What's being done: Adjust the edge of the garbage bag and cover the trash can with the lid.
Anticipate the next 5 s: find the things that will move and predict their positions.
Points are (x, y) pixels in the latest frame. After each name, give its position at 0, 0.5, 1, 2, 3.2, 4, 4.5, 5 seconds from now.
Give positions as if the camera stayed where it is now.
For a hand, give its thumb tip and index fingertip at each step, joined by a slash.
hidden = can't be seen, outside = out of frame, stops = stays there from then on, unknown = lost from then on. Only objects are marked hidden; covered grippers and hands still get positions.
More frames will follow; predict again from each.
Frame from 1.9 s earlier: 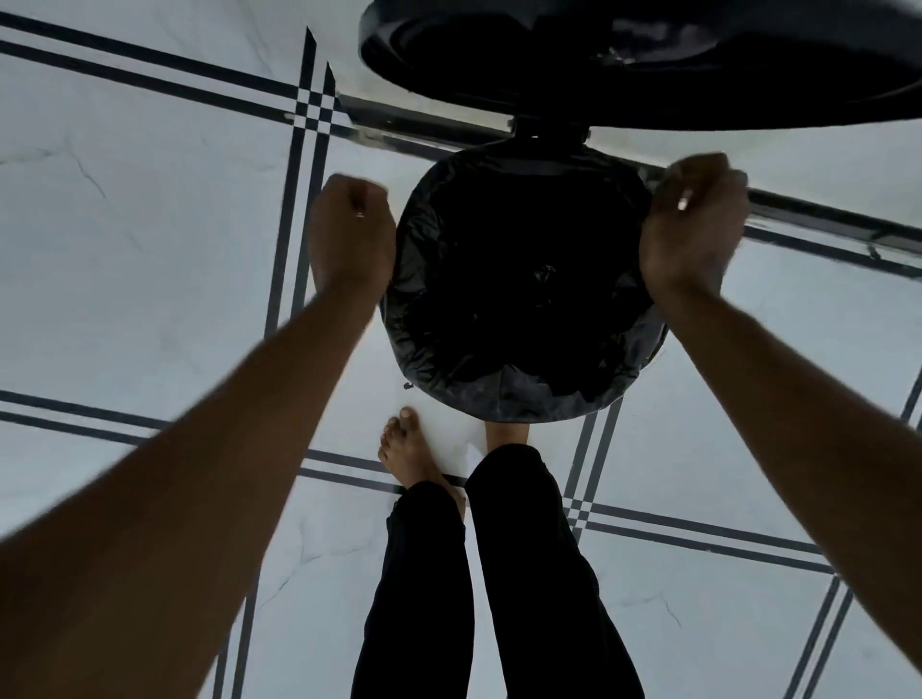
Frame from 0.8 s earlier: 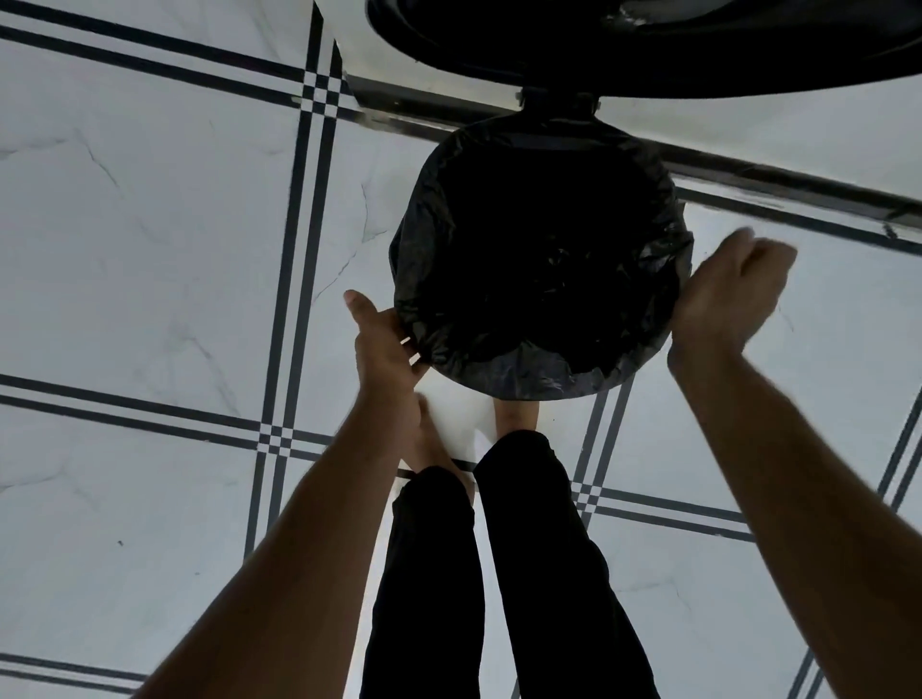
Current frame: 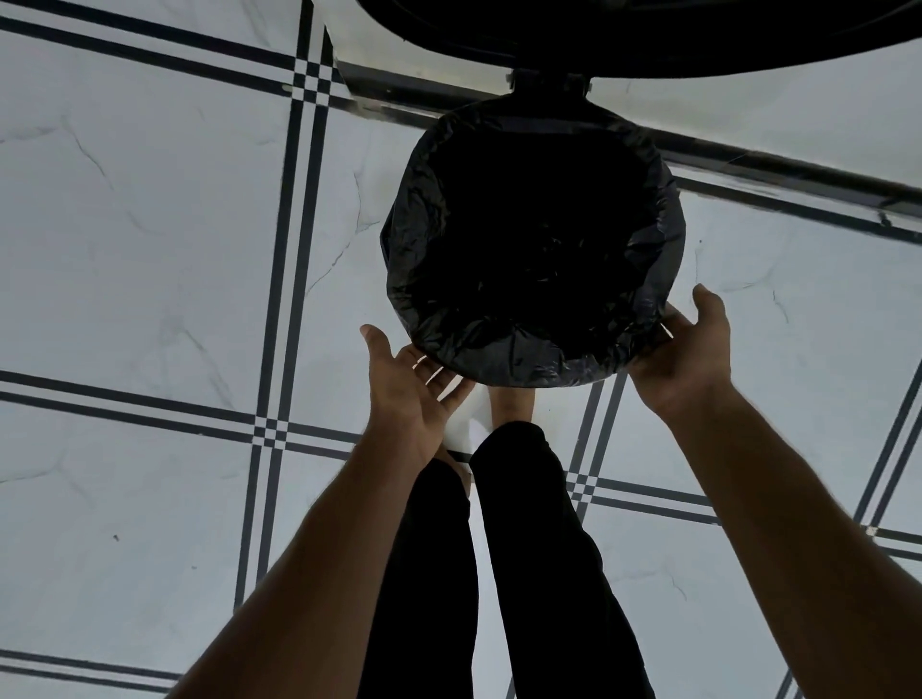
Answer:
left hand: (369, 321)/(437, 333) (377, 326)/(440, 337) (368, 327)/(428, 332) (342, 250)/(403, 257) (353, 257)/(405, 277) (374, 315)/(436, 329) (345, 293)/(376, 304) (371, 139)/(422, 187)
right hand: (691, 285)/(636, 295) (633, 334)/(582, 339) (632, 319)/(613, 307) (655, 311)/(633, 295) (684, 275)/(642, 293) (661, 324)/(607, 329) (706, 318)/(697, 308) (682, 184)/(658, 209)

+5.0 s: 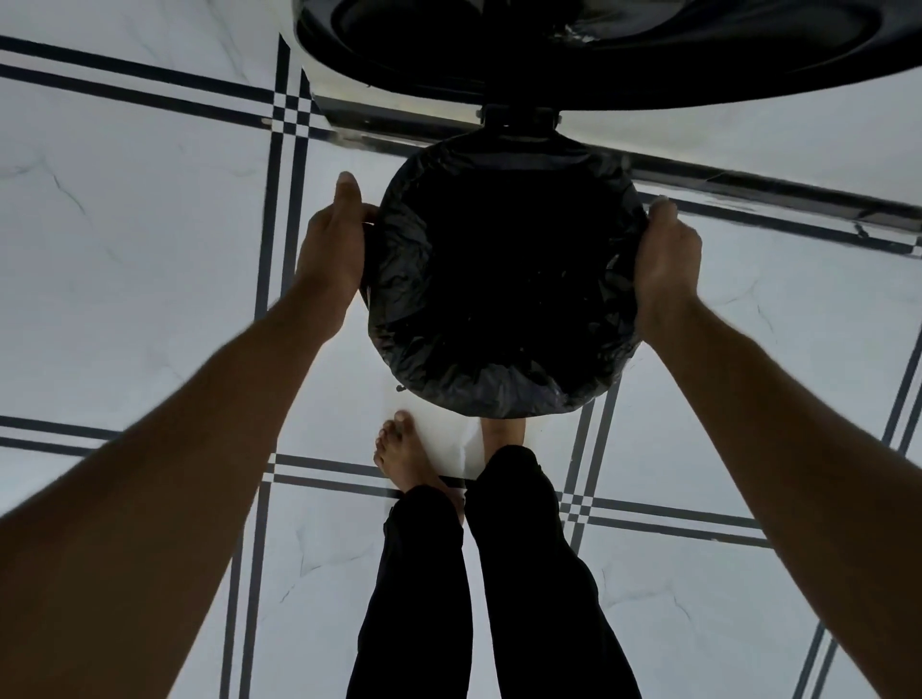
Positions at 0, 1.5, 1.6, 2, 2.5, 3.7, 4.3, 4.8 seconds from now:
right hand: (657, 211)/(635, 236) (677, 170)/(670, 164) (669, 197)/(656, 197) (662, 182)/(624, 208) (688, 318)/(661, 324) (673, 317)/(630, 326) (676, 322)/(638, 323) (667, 365)/(635, 369)

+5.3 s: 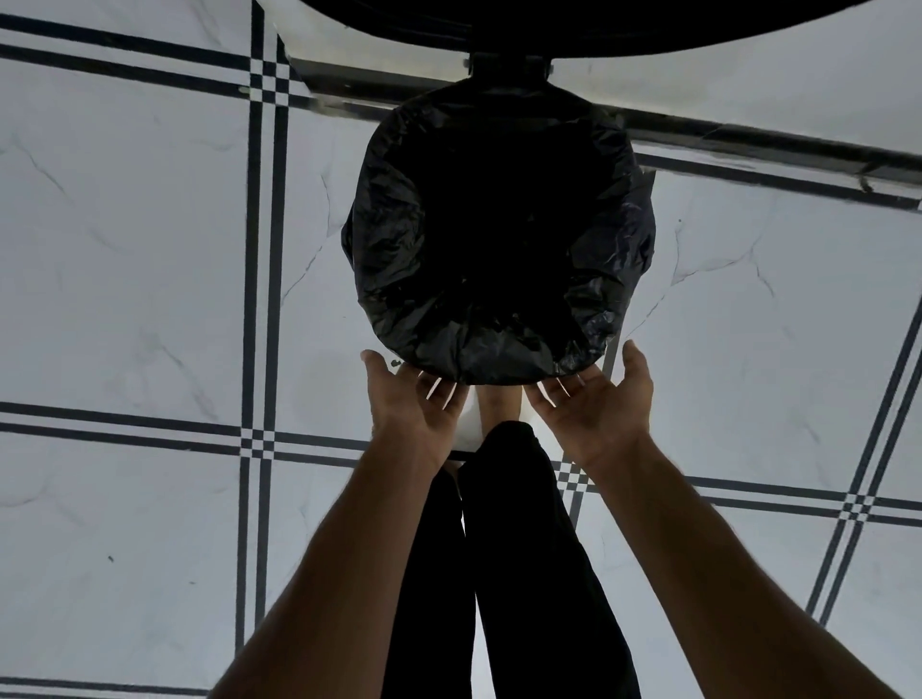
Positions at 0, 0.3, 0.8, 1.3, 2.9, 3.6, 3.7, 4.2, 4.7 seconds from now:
black garbage bag: (498, 233) (500, 233) (499, 234) (497, 238) (497, 238) (497, 237) (496, 240) (497, 236) (527, 230)
left hand: (372, 344)/(434, 342) (362, 346)/(427, 344) (355, 340)/(423, 348) (283, 252)/(301, 260) (323, 148)/(340, 142) (365, 278)/(378, 281) (363, 280)/(377, 284) (351, 280)/(362, 302) (320, 281)/(368, 282)
right hand: (620, 339)/(556, 336) (627, 331)/(571, 329) (631, 330)/(593, 336) (718, 209)/(707, 197) (682, 149)/(675, 121) (632, 198)/(624, 207) (636, 199)/(631, 205) (487, 268)/(489, 225) (472, 276)/(477, 251)

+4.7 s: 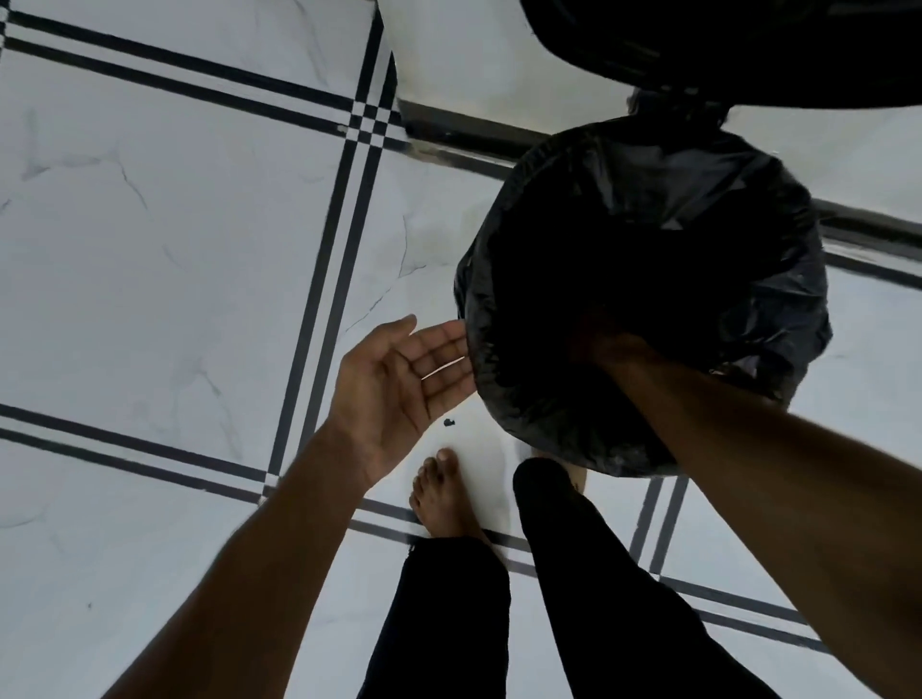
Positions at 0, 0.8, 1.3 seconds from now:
left hand: (416, 326)/(466, 333) (428, 329)/(468, 335) (424, 188)/(428, 171)
right hand: (557, 338)/(562, 312) (607, 273)/(589, 251) outside

